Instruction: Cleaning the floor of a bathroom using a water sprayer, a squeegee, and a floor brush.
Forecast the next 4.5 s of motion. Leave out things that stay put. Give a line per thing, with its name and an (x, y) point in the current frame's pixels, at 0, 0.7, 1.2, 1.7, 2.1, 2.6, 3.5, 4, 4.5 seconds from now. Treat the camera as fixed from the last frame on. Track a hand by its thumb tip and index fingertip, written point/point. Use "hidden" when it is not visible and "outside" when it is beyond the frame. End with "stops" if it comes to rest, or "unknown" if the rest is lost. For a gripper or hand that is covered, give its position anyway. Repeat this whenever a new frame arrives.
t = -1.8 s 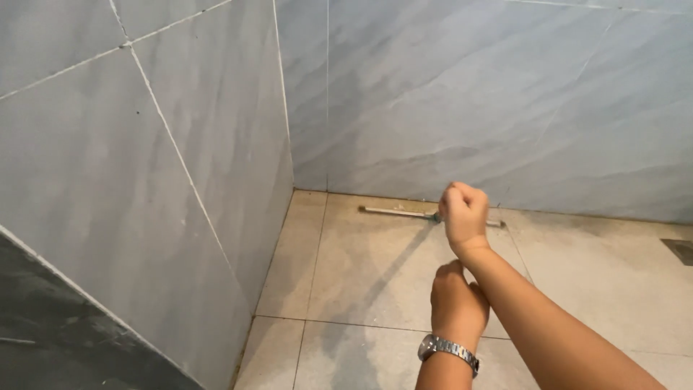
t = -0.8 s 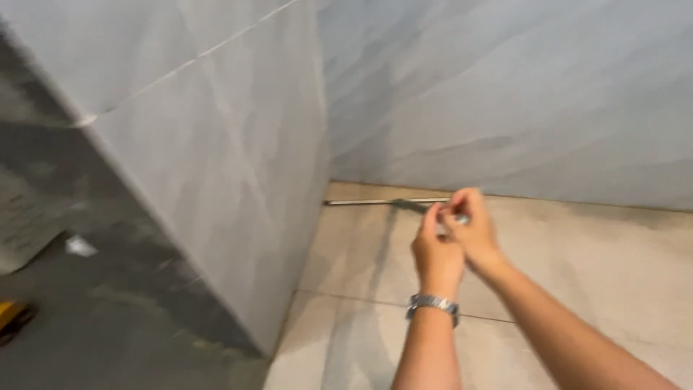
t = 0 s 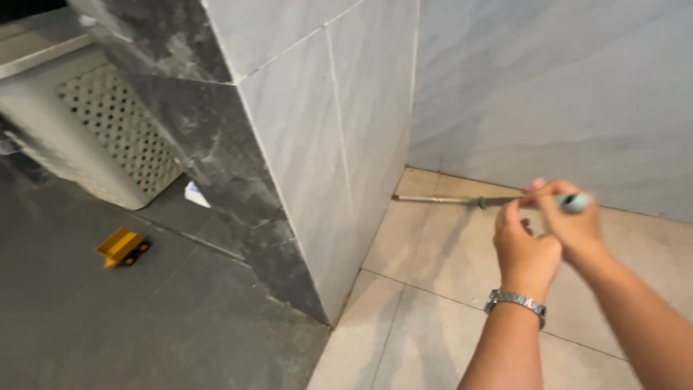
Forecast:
floor squeegee with teal and metal handle: (489, 202) (486, 198) (497, 207) (516, 198) (456, 193) (435, 213) (485, 200) (569, 209) outside
left hand: (545, 229)/(525, 200) (496, 262)/(491, 236) (516, 266)/(509, 232) (533, 261)/(524, 235) (487, 248)/(480, 240) (392, 238)/(389, 209) (453, 244)/(451, 221) (517, 273)/(521, 248) (640, 304)/(648, 279)
right hand: (539, 180)/(532, 199) (491, 184)/(497, 201) (506, 162)/(511, 184) (492, 171)/(509, 195) (434, 169)/(444, 185) (412, 198)/(424, 213) (460, 217)/(471, 224) (567, 221)/(575, 235) outside

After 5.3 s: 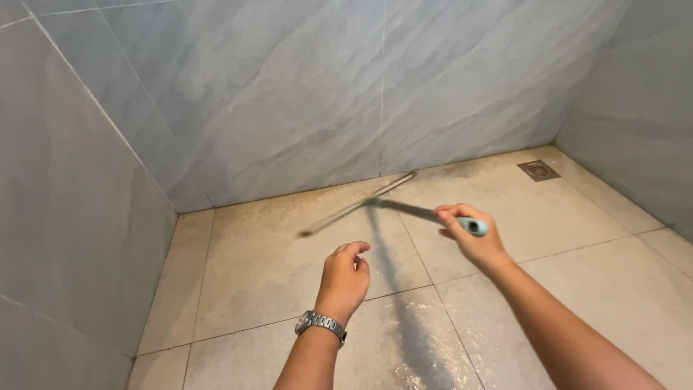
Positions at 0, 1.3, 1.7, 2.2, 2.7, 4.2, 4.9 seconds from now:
floor squeegee with teal and metal handle: (403, 208) (404, 187) (395, 202) (404, 216) (465, 219) (472, 211) (572, 235)
left hand: (362, 259)/(368, 246) (426, 267)/(427, 241) (430, 253)/(426, 229) (418, 259)/(416, 232) (463, 251)/(459, 221) (495, 210)/(488, 210) (633, 237)/(630, 221)
right hand: (444, 214)/(439, 217) (409, 192)/(416, 199) (392, 211)/(401, 212) (409, 220)/(423, 226) (493, 213)/(492, 222) (531, 187)/(521, 203) outside/(683, 216)

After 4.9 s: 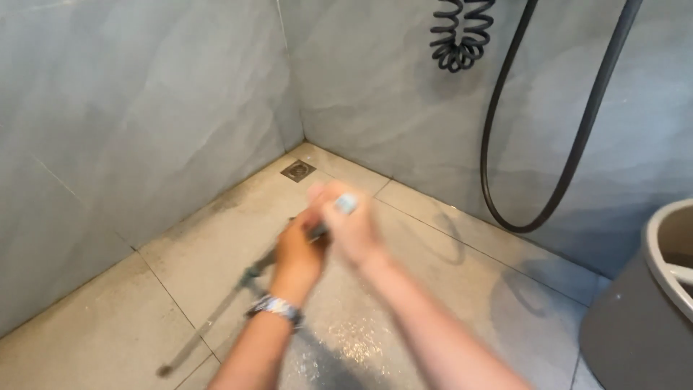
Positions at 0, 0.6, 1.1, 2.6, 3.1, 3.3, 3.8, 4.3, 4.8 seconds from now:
floor squeegee with teal and metal handle: (265, 263) (274, 252) (251, 250) (172, 262) (193, 245) (234, 232) (322, 191) (409, 109) outside
left hand: (326, 230)/(322, 217) (338, 218)/(332, 206) (307, 230)/(304, 228) (223, 236)/(215, 218) (189, 216)/(184, 206) (243, 203)/(244, 199) (327, 120)/(314, 122) (428, 41)/(414, 109) outside
right hand: (317, 195)/(318, 214) (329, 180)/(330, 204) (303, 207)/(302, 224) (186, 212)/(202, 227) (150, 193)/(149, 172) (217, 196)/(226, 157) (309, 143)/(330, 107) outside unknown

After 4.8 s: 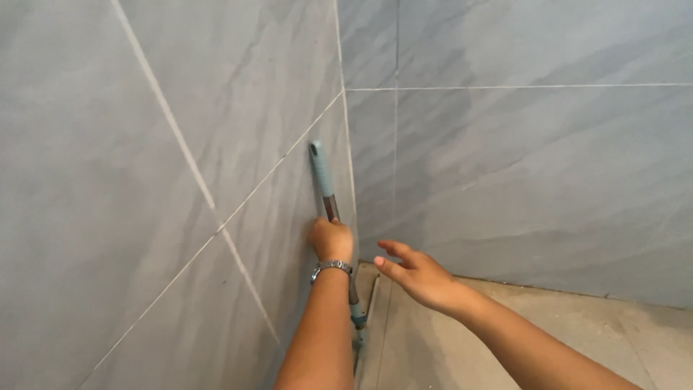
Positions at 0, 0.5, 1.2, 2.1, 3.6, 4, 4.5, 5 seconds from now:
floor squeegee with teal and metal handle: (340, 234) (418, 179) hidden hidden hidden hidden hidden hidden
left hand: (336, 218)/(334, 224) (428, 188)/(406, 183) (610, 151)/(585, 100) outside outside outside outside outside
right hand: (378, 261)/(382, 243) (514, 237)/(516, 213) outside outside outside outside outside outside

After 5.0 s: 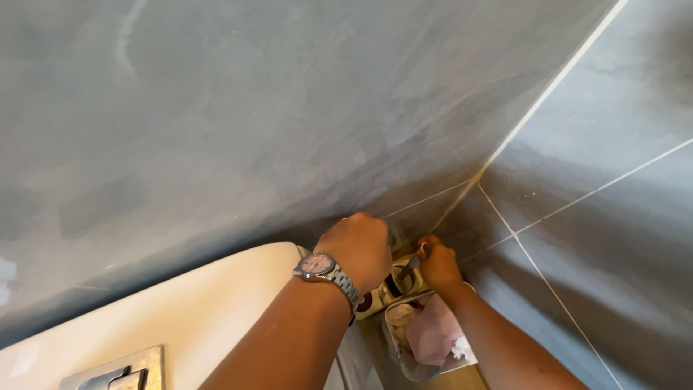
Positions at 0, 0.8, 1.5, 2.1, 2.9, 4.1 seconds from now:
white floor brush with dark bristles: (412, 265) outside hidden hidden hidden outside
left hand: (376, 254)/(371, 253) (383, 364)/(369, 329) unknown
right hand: (421, 251)/(423, 241) (577, 225)/(570, 198) unknown

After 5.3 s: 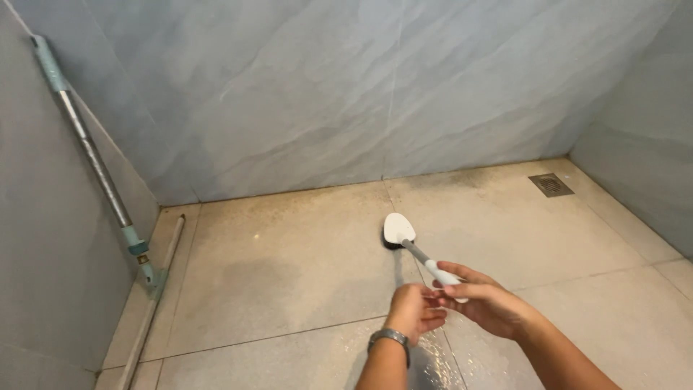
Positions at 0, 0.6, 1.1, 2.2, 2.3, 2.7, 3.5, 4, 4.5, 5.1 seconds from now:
white floor brush with dark bristles: (419, 256) (423, 261) (400, 225) (390, 201) (397, 202) (401, 209) (399, 194) (422, 196) (444, 210) (430, 195)
left hand: (428, 290)/(435, 294) (443, 274)/(450, 287) (387, 269)/(401, 285) (374, 270)/(385, 281) (373, 270)/(384, 282) (403, 270)/(411, 288) (340, 273)/(350, 285) (430, 214)/(426, 195) (482, 220)/(481, 193) (461, 205)/(465, 188)
right hand: (444, 283)/(436, 264) (451, 281)/(444, 270) (413, 231)/(415, 226) (409, 207)/(408, 202) (411, 209)/(411, 205) (416, 205)/(417, 205) (411, 185)/(408, 193) (432, 192)/(432, 201) (473, 211)/(475, 219) (458, 198)/(456, 207)

